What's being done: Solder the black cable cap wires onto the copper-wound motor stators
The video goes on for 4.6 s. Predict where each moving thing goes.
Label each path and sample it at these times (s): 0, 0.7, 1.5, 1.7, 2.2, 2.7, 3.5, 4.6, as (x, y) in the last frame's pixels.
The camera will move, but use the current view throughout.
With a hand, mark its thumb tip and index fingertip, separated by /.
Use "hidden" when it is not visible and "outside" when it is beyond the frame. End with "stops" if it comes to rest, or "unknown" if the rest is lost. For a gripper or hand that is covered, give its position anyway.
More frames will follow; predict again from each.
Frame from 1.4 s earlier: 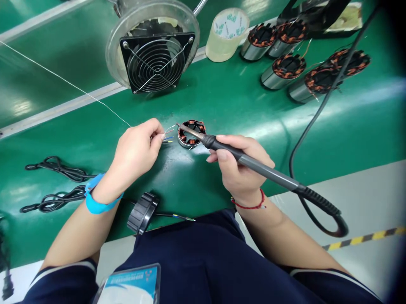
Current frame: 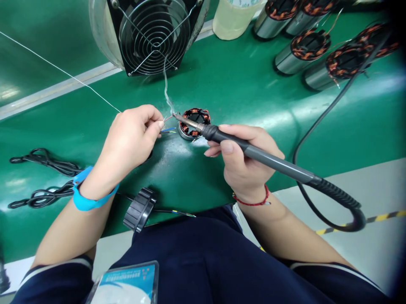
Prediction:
grey soldering iron: (249, 150) (252, 145) (208, 122) (188, 128) (211, 119) (210, 119) (272, 175) (272, 174)
thin silver solder wire: (89, 87) (87, 85) (78, 84) (76, 85) (68, 57) (73, 70) (98, 98) (99, 101)
black cap with cable: (150, 155) (150, 153) (147, 154) (146, 155) hidden hidden (163, 141) (162, 139)
left hand: (159, 124)/(161, 129) (159, 124)/(162, 129) (159, 122)/(162, 128) (158, 123)/(160, 130) (167, 127)/(173, 130) (167, 130)/(171, 134) (171, 135)/(175, 143) (172, 132)/(173, 143)
right hand: (219, 143)/(220, 129) (224, 141)/(227, 119) (182, 128)/(180, 96) (178, 133)/(166, 109) (178, 129)/(189, 86) (178, 127)/(187, 88) (235, 164)/(243, 149) (234, 163)/(238, 151)

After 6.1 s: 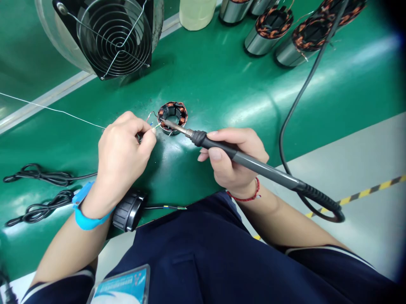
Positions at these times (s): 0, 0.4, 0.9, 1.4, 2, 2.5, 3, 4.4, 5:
grey soldering iron: (240, 158) (239, 156) (228, 145) (190, 116) (193, 119) (184, 129) (190, 123) (239, 162) (235, 161)
thin silver solder wire: (67, 113) (66, 113) (66, 114) (63, 114) (61, 102) (57, 100) (55, 92) (65, 101) (68, 104)
black cap with cable: (139, 137) (139, 137) (138, 138) (139, 137) (133, 138) (131, 135) (141, 142) (139, 136) (140, 136)
left hand: (148, 131)/(152, 140) (148, 131)/(151, 141) (148, 132)/(150, 141) (148, 131)/(151, 139) (149, 130)/(152, 133) (146, 127)/(152, 132) (159, 133)/(156, 137) (148, 131)/(153, 137) (149, 130)/(152, 138)
right hand: (205, 152)/(207, 140) (207, 151)/(206, 139) (195, 145)/(198, 118) (174, 120)/(158, 91) (173, 123)/(163, 95) (166, 129)/(151, 103) (168, 132)/(156, 96) (202, 155)/(207, 140) (196, 155)/(200, 142)

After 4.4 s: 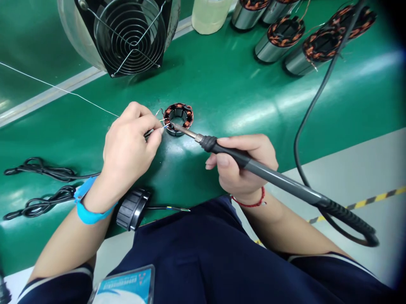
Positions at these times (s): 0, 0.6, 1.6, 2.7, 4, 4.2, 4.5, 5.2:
grey soldering iron: (252, 165) (247, 165) (248, 164) (202, 114) (259, 161) (254, 162) (254, 163) (229, 111)
right hand: (212, 157)/(218, 142) (206, 157)/(211, 144) (208, 157)/(212, 143) (177, 121)/(175, 88) (218, 153)/(225, 135) (215, 154)/(218, 138) (217, 155)/(220, 138) (195, 111)/(186, 86)

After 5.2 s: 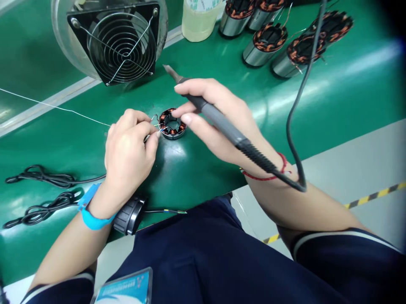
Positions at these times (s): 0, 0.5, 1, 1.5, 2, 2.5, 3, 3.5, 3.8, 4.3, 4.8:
grey soldering iron: (216, 117) (195, 132) (188, 121) (186, 118) (193, 115) (185, 135) (203, 123) (203, 125) (203, 126) (205, 127) (180, 136)
thin silver solder wire: (73, 111) (72, 112) (16, 96) (35, 97) stops
copper-wound motor stator: (172, 123) (169, 125) (168, 126) (174, 135) (175, 134) (170, 139) (175, 135) (175, 135) (175, 136) (174, 135) (164, 131)
black cap with cable: (147, 139) (148, 139) (122, 160) (126, 161) (130, 157) (129, 160) (138, 160) (136, 160) (130, 159) (133, 160) (132, 165)
left hand: (156, 132)/(157, 139) (155, 133)/(156, 138) (104, 114)/(75, 77) (146, 133)/(142, 141) (163, 115)/(157, 127) (142, 137)/(140, 135) (157, 131)/(159, 137) (154, 131)/(149, 117) (156, 136)/(145, 140) (160, 134)/(151, 138) (157, 134)/(154, 145)
right hand: (184, 117)/(174, 95) (176, 134)/(169, 108) (177, 124)/(157, 102) (166, 124)/(154, 104) (178, 114)/(165, 91) (172, 133)/(156, 116) (185, 118)/(174, 93) (185, 120)/(172, 97) (185, 120)/(173, 97) (185, 119)/(172, 98) (169, 136)/(156, 115)

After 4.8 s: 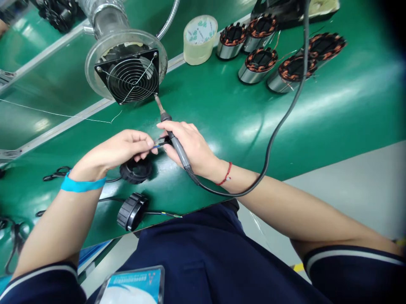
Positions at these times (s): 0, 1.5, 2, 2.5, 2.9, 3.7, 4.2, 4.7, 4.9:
grey soldering iron: (177, 146) (306, 94) (232, 122) (169, 156) (169, 153) (170, 153) (179, 140) (191, 150) (171, 171)
thin silver solder wire: (71, 117) (55, 178) (41, 163) (30, 165) (38, 156) (42, 158) (33, 162) stops
copper-wound motor stator: (167, 141) (109, 114) stops
copper-wound motor stator: (289, 73) (286, 67) (215, 118) (161, 151) (161, 151) (162, 150) (172, 139) (167, 141) (168, 138)
black cap with cable: (136, 169) (102, 138) stops
black cap with cable: (133, 212) (133, 212) (133, 212) (133, 212) (133, 212) (133, 212) (134, 209) (126, 176) (126, 175)
left hand: (158, 144)/(155, 153) (99, 186)/(95, 198) (143, 158)/(144, 171) (142, 155)/(146, 160) (142, 144)/(144, 151) (147, 162)/(150, 170) (139, 217)/(147, 198) (126, 166)/(133, 163) (122, 166)/(130, 164)
right hand: (168, 146)/(157, 129) (291, 100)/(277, 88) (210, 125)/(209, 108) (161, 162)/(149, 143) (156, 165)/(149, 142) (155, 162)/(150, 141) (169, 151)/(159, 126) (171, 147)/(163, 128) (161, 168)/(149, 155)

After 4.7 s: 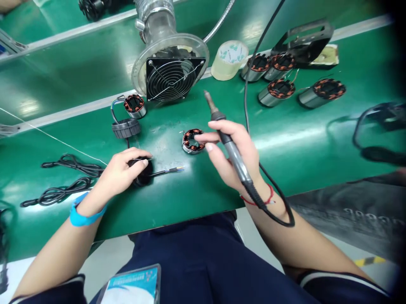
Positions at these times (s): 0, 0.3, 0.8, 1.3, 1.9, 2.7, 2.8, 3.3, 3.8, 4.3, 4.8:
grey soldering iron: (232, 152) (202, 171) (200, 166) (204, 162) (205, 159) (242, 160) (244, 161) (245, 164) (242, 165) (242, 164) (239, 163)
thin silver solder wire: (63, 144) (63, 144) (63, 144) (94, 136) (134, 126) (99, 117) (99, 119) (103, 125) (109, 128) stops
black cap with cable: (141, 171) (142, 170) (138, 182) (160, 198) (162, 191) (155, 180) (155, 178) (158, 168) stops
left hand: (148, 160)/(152, 158) (144, 159)/(149, 158) (139, 176)/(146, 168) unknown
right hand: (208, 147)/(207, 127) (189, 167)/(182, 152) (181, 166)/(180, 144) (178, 168)/(181, 137) (182, 162)/(184, 133) (216, 154)/(218, 134) (218, 156)/(222, 139) (216, 159)/(220, 146) (213, 160)/(217, 148) (216, 158)/(219, 145) (215, 158)/(218, 143)

